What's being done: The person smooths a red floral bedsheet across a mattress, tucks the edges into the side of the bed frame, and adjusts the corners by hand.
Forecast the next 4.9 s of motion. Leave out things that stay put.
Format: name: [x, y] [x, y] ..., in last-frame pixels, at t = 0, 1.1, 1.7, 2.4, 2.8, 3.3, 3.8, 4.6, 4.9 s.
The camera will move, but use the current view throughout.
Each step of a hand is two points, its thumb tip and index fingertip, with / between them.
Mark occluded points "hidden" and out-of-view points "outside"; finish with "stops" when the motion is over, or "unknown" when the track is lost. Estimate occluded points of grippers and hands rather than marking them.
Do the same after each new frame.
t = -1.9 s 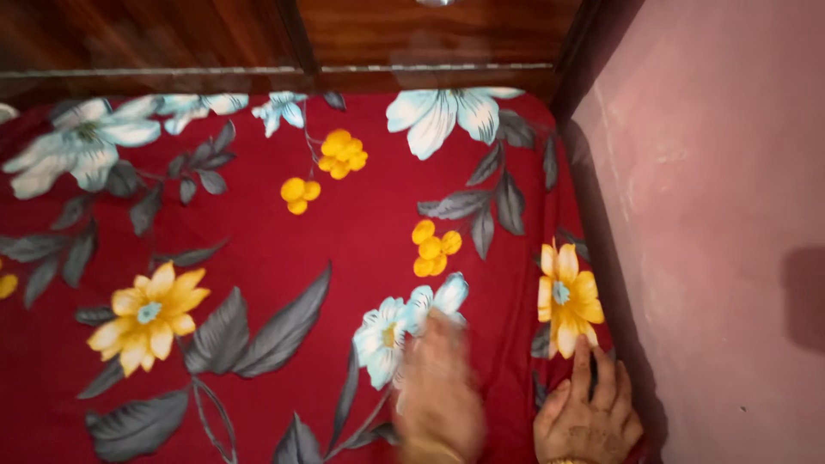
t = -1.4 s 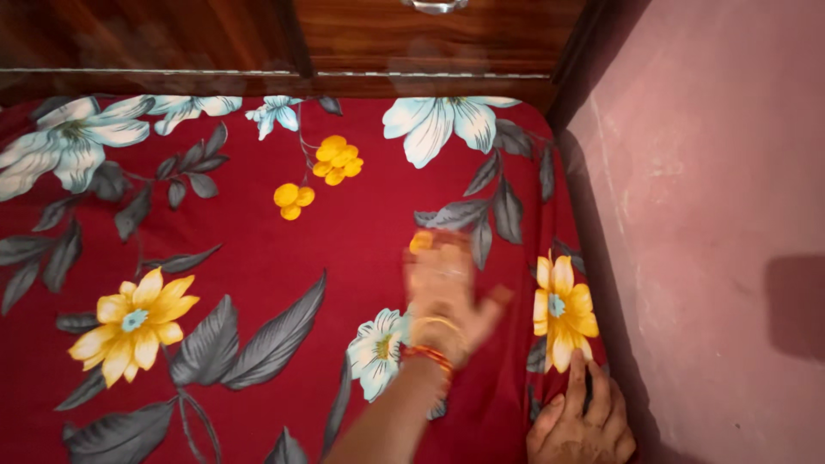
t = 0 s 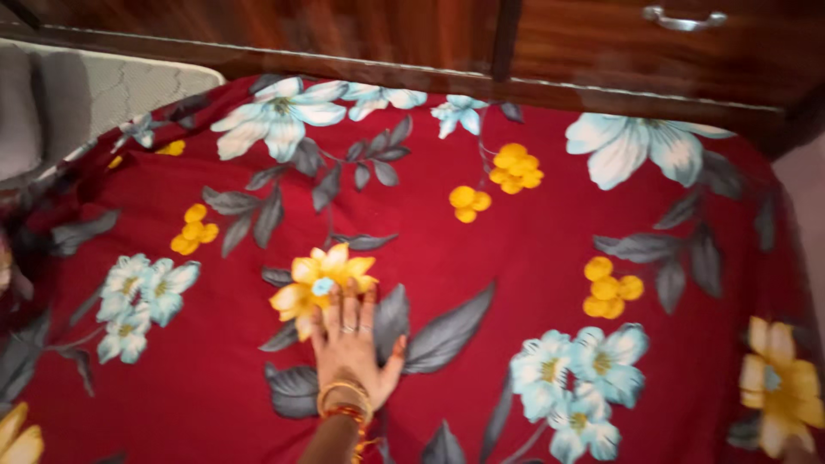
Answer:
red floral bedsheet: [412, 284] [318, 226] [336, 218] [392, 217] [419, 224] [462, 219] [483, 216] [514, 226] [525, 215]

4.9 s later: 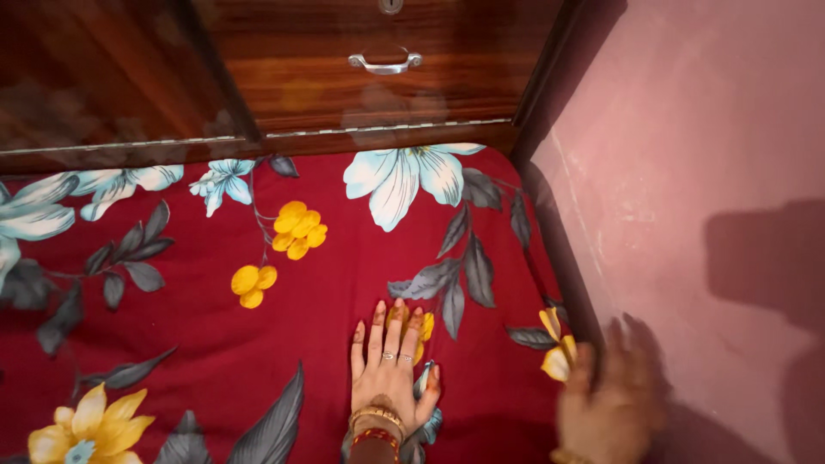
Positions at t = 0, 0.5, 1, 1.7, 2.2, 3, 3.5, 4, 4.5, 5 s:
red floral bedsheet: [297, 309] [294, 310] [290, 310] [295, 312] [294, 349] [326, 349] [334, 375] [328, 375] stops
left hand: [432, 370]/[412, 311] [431, 371]/[412, 312] [433, 370]/[413, 309] [428, 370]/[407, 309] [443, 377]/[408, 321] outside/[454, 423] outside/[478, 429] stops
right hand: [574, 349]/[600, 323] [530, 305]/[549, 270] [507, 286]/[533, 252] [553, 425]/[592, 418] [584, 412]/[589, 429] [593, 410]/[605, 431] [596, 436]/[597, 431] [615, 439]/[614, 437] [596, 402]/[596, 441] [600, 413]/[601, 444]

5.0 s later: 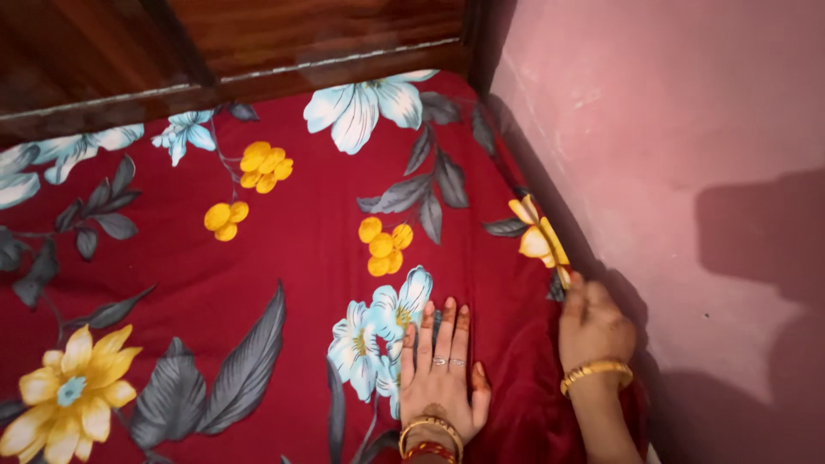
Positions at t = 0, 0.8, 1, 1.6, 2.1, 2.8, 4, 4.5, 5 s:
red floral bedsheet: [309, 277] [319, 264] [317, 266] [318, 262] [318, 261] [308, 259] [313, 235] [325, 225] [319, 220]
left hand: [476, 368]/[459, 306] [478, 367]/[462, 306] [477, 369]/[460, 307] [477, 368]/[459, 307] [475, 365]/[457, 303] [490, 356]/[468, 300] [491, 321]/[468, 285] stops
right hand: [577, 281]/[583, 313] [584, 310]/[589, 332] [588, 316]/[585, 313] [597, 300]/[597, 306] [569, 279]/[588, 296] [569, 253]/[572, 266] [518, 361]/[538, 292] [532, 345]/[551, 287] [528, 353]/[546, 291]

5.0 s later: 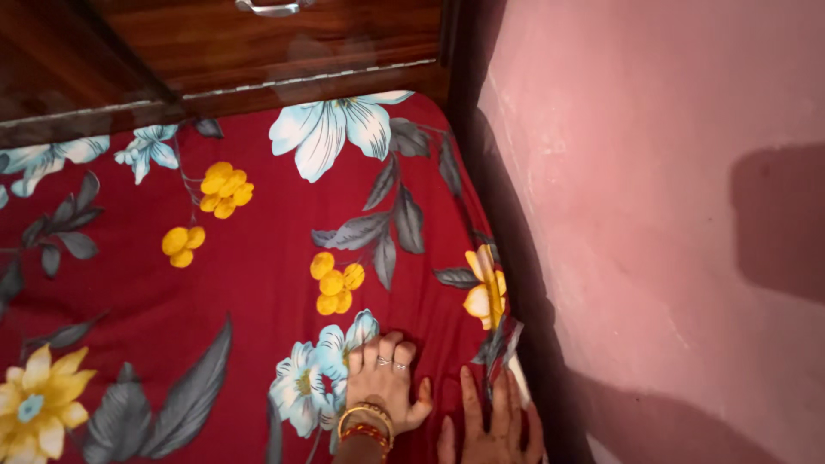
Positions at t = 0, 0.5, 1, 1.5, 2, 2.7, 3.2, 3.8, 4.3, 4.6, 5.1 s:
red floral bedsheet: [264, 284] [266, 283] [294, 266] [291, 260] [289, 265] [286, 259] [281, 260] [270, 263] [284, 259] stops
left hand: [426, 383]/[409, 341] [428, 375]/[405, 335] [432, 366]/[412, 330] [436, 353]/[415, 320] [477, 308]/[494, 290] [463, 310]/[478, 298] [475, 320]/[456, 321] [457, 314]/[463, 294] [472, 319]/[495, 310] [480, 315]/[490, 304] [485, 314]/[504, 294]
right hand: [449, 417]/[469, 366] [453, 391]/[463, 370] [451, 366]/[444, 430] [448, 358]/[449, 417] [448, 361]/[455, 427] stops

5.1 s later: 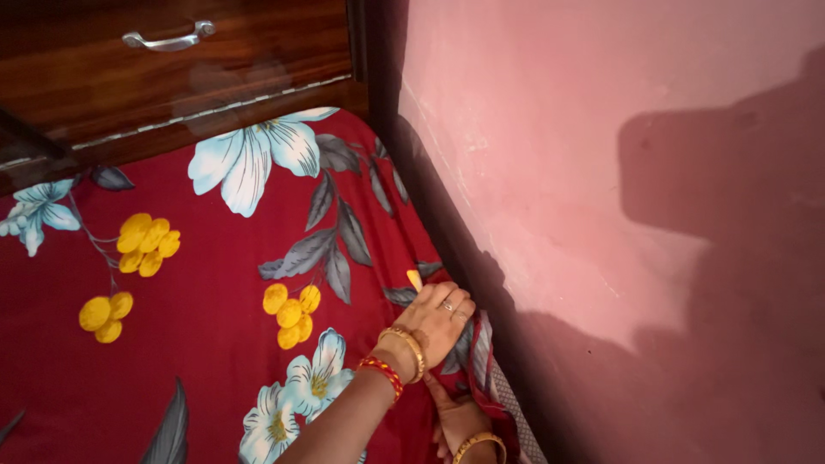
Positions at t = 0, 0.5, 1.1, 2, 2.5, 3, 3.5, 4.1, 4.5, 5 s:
red floral bedsheet: [245, 303] [241, 313] [231, 311] [228, 301] [229, 305] [232, 305] [231, 294] [226, 302] [223, 313] [238, 351]
left hand: [456, 323]/[470, 300] [444, 337]/[429, 330] [436, 341]/[421, 340] [434, 329]/[421, 330] [435, 330]/[427, 326] [437, 329]/[430, 321] [431, 325]/[424, 321] [441, 341]/[417, 328] [439, 335]/[422, 332] [438, 336]/[421, 342]

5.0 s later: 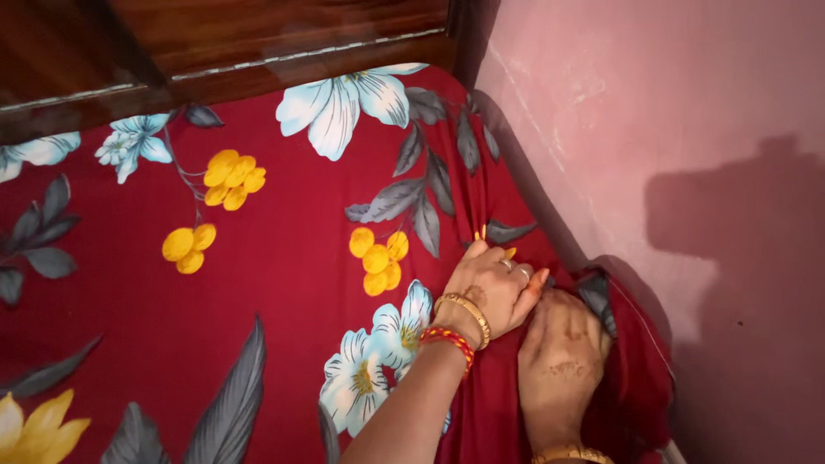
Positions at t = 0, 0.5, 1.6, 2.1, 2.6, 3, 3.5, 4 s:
red floral bedsheet: [303, 271] [306, 281] [334, 287] [324, 296] [325, 291] [324, 293] [331, 301] [327, 290]
left hand: [544, 276]/[515, 289] [540, 275]/[517, 292] [535, 293]/[542, 283] [542, 269]/[547, 258] [539, 279]/[546, 268] [532, 282]/[545, 268] [508, 265]/[509, 254] [489, 267]/[503, 233]
right hand: [540, 306]/[545, 292] [548, 287]/[548, 291] [549, 300]/[568, 282] [560, 282]/[568, 266] [559, 290]/[565, 276] [562, 293]/[564, 287] [528, 293]/[552, 266] [515, 261]/[516, 250]

